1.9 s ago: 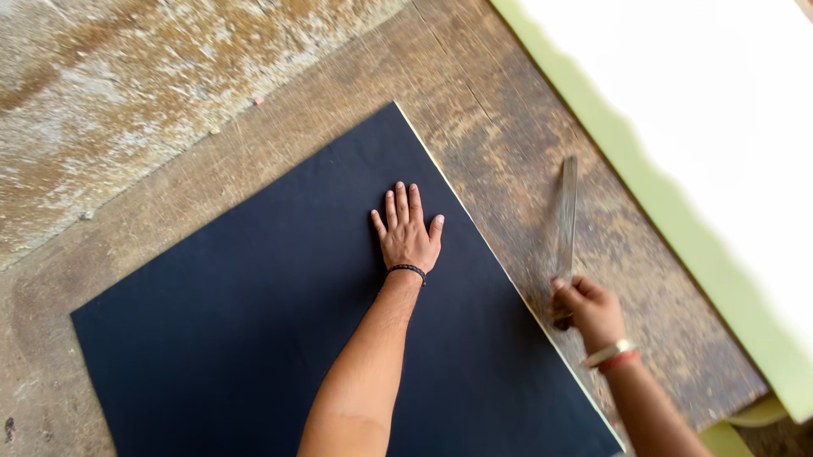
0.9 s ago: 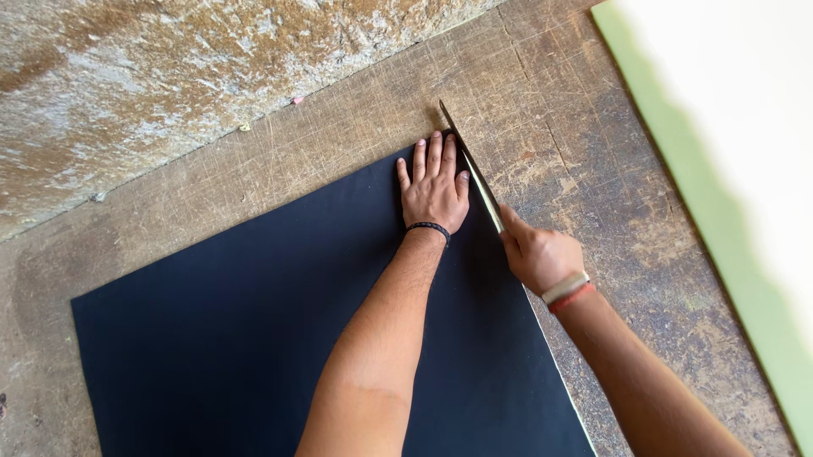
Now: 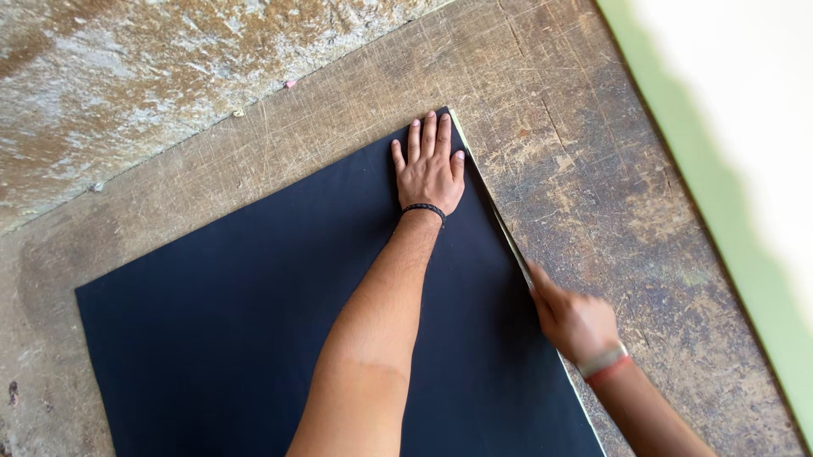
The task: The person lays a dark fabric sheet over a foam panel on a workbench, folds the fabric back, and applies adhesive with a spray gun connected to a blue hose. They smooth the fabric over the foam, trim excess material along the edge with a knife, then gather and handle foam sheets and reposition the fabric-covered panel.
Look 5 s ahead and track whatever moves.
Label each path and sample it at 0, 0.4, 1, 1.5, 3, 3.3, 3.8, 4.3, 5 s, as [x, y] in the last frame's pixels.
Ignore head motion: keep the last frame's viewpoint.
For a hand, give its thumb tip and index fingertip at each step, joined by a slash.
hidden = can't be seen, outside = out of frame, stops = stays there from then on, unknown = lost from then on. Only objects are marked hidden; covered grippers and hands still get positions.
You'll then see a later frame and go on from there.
long metal knife blade: [504, 228] [508, 248] [569, 250] [564, 360] outside [757, 433] [730, 371] [743, 407] [743, 407]
thin foam trimming strips: hidden [462, 142] [462, 142] [462, 142] [462, 142] [462, 142] [552, 294] [563, 254] [536, 166]
left hand: [458, 153]/[443, 117] [510, 297]/[489, 252] [531, 379]/[512, 328] outside/[551, 414] outside/[580, 439] outside/[577, 438] outside/[542, 422] [509, 326]/[455, 270] [515, 293]/[456, 232]
right hand: [534, 292]/[531, 262] [541, 318]/[537, 288] [581, 312]/[580, 285] [587, 422]/[581, 390] outside outside [656, 401]/[663, 397] [579, 268]/[577, 249] [535, 170]/[541, 170]

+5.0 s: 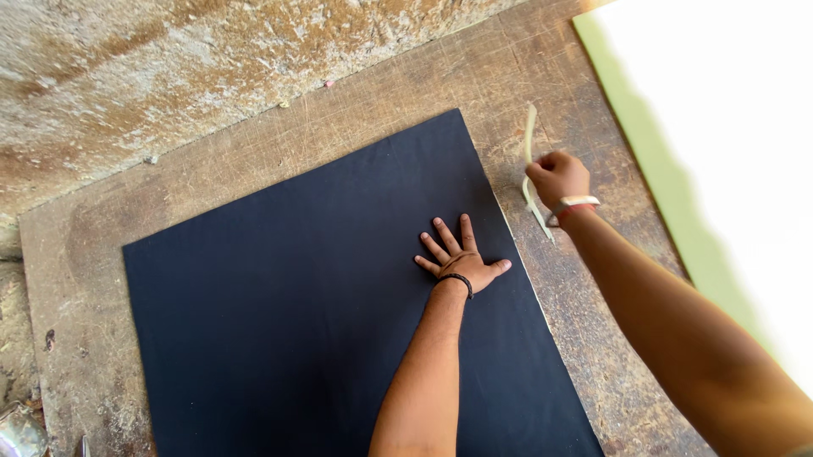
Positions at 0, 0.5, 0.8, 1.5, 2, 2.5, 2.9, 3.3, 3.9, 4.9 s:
thin foam trimming strips: [530, 175] [677, 325] [736, 421] outside [624, 337] [529, 372] [643, 432] outside outside outside
left hand: [509, 266]/[461, 215] [549, 366]/[521, 295] outside/[588, 384] outside/[585, 414] outside/[463, 431] outside outside outside outside outside
right hand: [529, 165]/[534, 167] [709, 356]/[721, 340] outside/[804, 449] outside [667, 417]/[655, 402] [559, 452]/[548, 452] outside outside outside outside

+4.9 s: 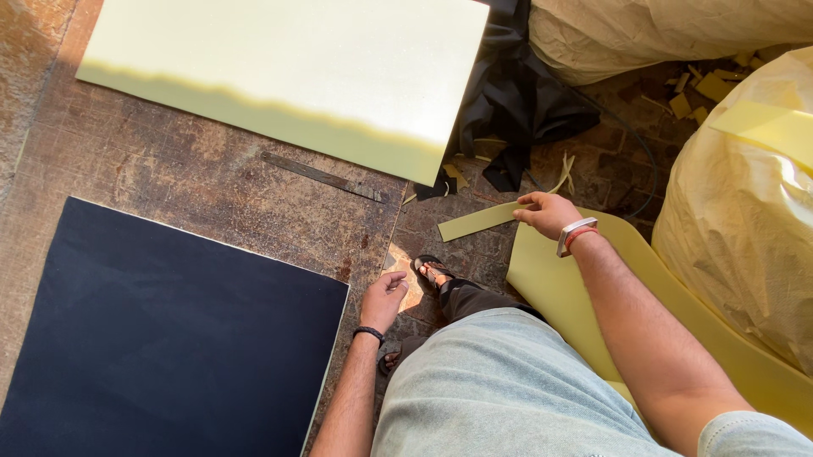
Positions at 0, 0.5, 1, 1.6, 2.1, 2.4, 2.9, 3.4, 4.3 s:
dark fabric-covered foam panel: [171, 349] [171, 349] outside outside outside outside outside outside outside
left hand: [406, 284]/[404, 275] [360, 308]/[354, 318] outside outside outside outside outside outside outside
right hand: [516, 217]/[521, 203] [375, 260]/[371, 248] [292, 308]/[302, 306] [193, 361]/[195, 360] outside outside outside outside outside

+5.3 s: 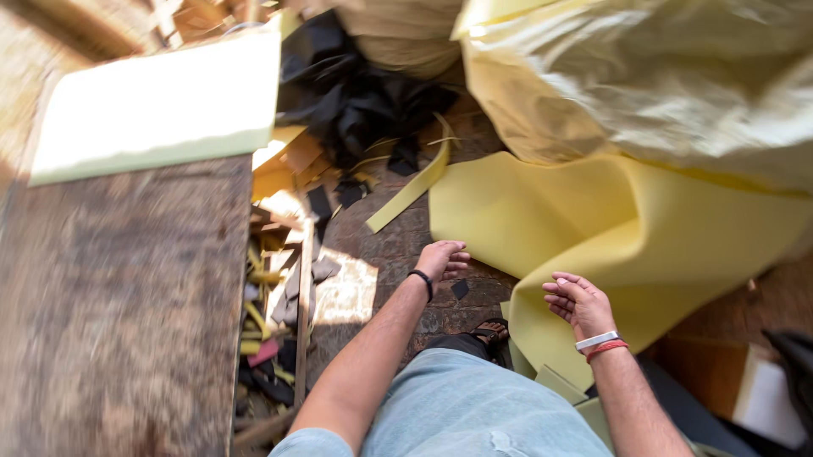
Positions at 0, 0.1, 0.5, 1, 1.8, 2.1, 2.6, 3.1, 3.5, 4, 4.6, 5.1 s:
small rectangular yellow foam sheet: [159, 108] [159, 108] [159, 108] [159, 108] [281, 139] [397, 204] [449, 361] outside outside stops
large yellow foam sheet: [610, 235] [610, 235] [610, 235] [610, 235] [610, 235] [610, 235] [610, 235] [610, 235] [610, 235] [610, 235] [593, 307] [550, 321]
left hand: [460, 243]/[465, 245] [422, 255]/[429, 255] [306, 274]/[315, 270] [247, 225]/[257, 221] [205, 168]/[222, 176] [295, 169]/[302, 147] [398, 423]/[409, 434] [431, 452]/[450, 451] [475, 392]/[491, 388] [618, 249]/[590, 238] [555, 374]/[569, 364] [453, 290]/[450, 247]
right hand: [564, 280]/[557, 276] [535, 267]/[529, 264] [419, 238]/[415, 238] [296, 163]/[299, 165] [406, 189]/[407, 184] [451, 309]/[465, 301] [442, 414]/[444, 408] outside outside [554, 373]/[557, 372] [588, 346]/[580, 337] [575, 393]/[568, 354]

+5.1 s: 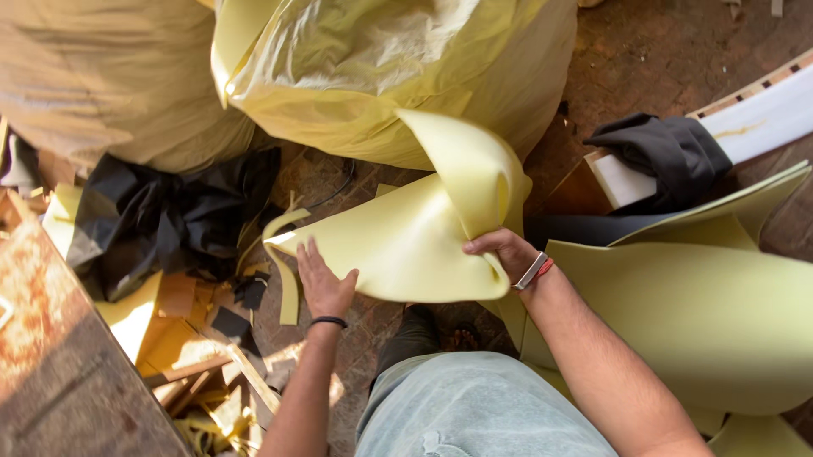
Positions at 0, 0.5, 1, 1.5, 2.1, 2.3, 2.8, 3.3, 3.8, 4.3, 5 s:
large yellow foam sheet: [426, 222] [363, 247] [197, 292] [82, 357] [60, 397] outside outside outside outside outside outside
left hand: [353, 269]/[321, 240] [357, 389]/[343, 355] [291, 448]/[301, 452] outside outside outside outside outside outside [223, 444]/outside outside
right hand: [468, 246]/[447, 228] [342, 229]/[311, 207] [77, 294]/[38, 289] outside [1, 250]/[9, 250] outside outside outside [109, 366]/[94, 345] [37, 353]/[19, 333] [84, 343]/[74, 343]

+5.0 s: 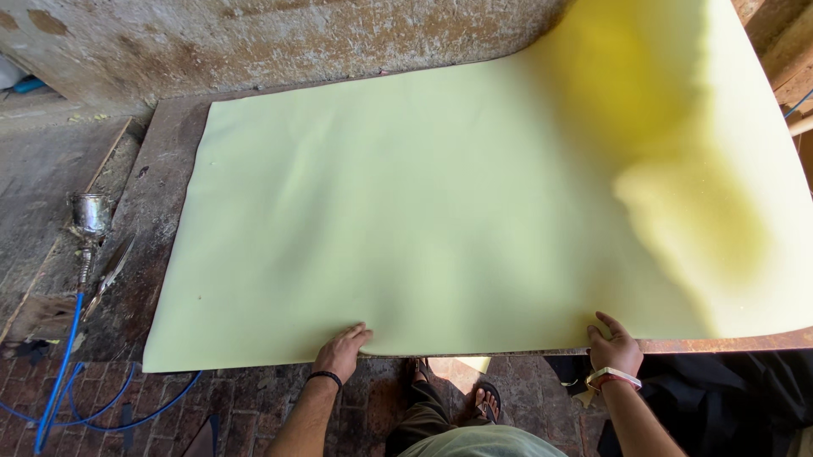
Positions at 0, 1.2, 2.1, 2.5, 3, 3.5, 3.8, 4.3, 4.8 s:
large yellow foam sheet: [470, 209] [407, 204] [401, 217] [423, 263] stops
left hand: [350, 343]/[371, 329] [359, 356]/[343, 327] [268, 292]/[263, 263] [256, 198]/[238, 177] [186, 192]/[166, 174] [279, 309]/[267, 282] [273, 322]/[257, 294] [394, 421]/[403, 406] [346, 315]/[342, 315]
right hand: [590, 328]/[599, 315] [402, 327]/[395, 304] [310, 262]/[322, 224] [291, 242]/[323, 198] [291, 244]/[323, 201] [295, 253]/[309, 222] [338, 415]/[342, 374] outside [491, 427]/[495, 415]

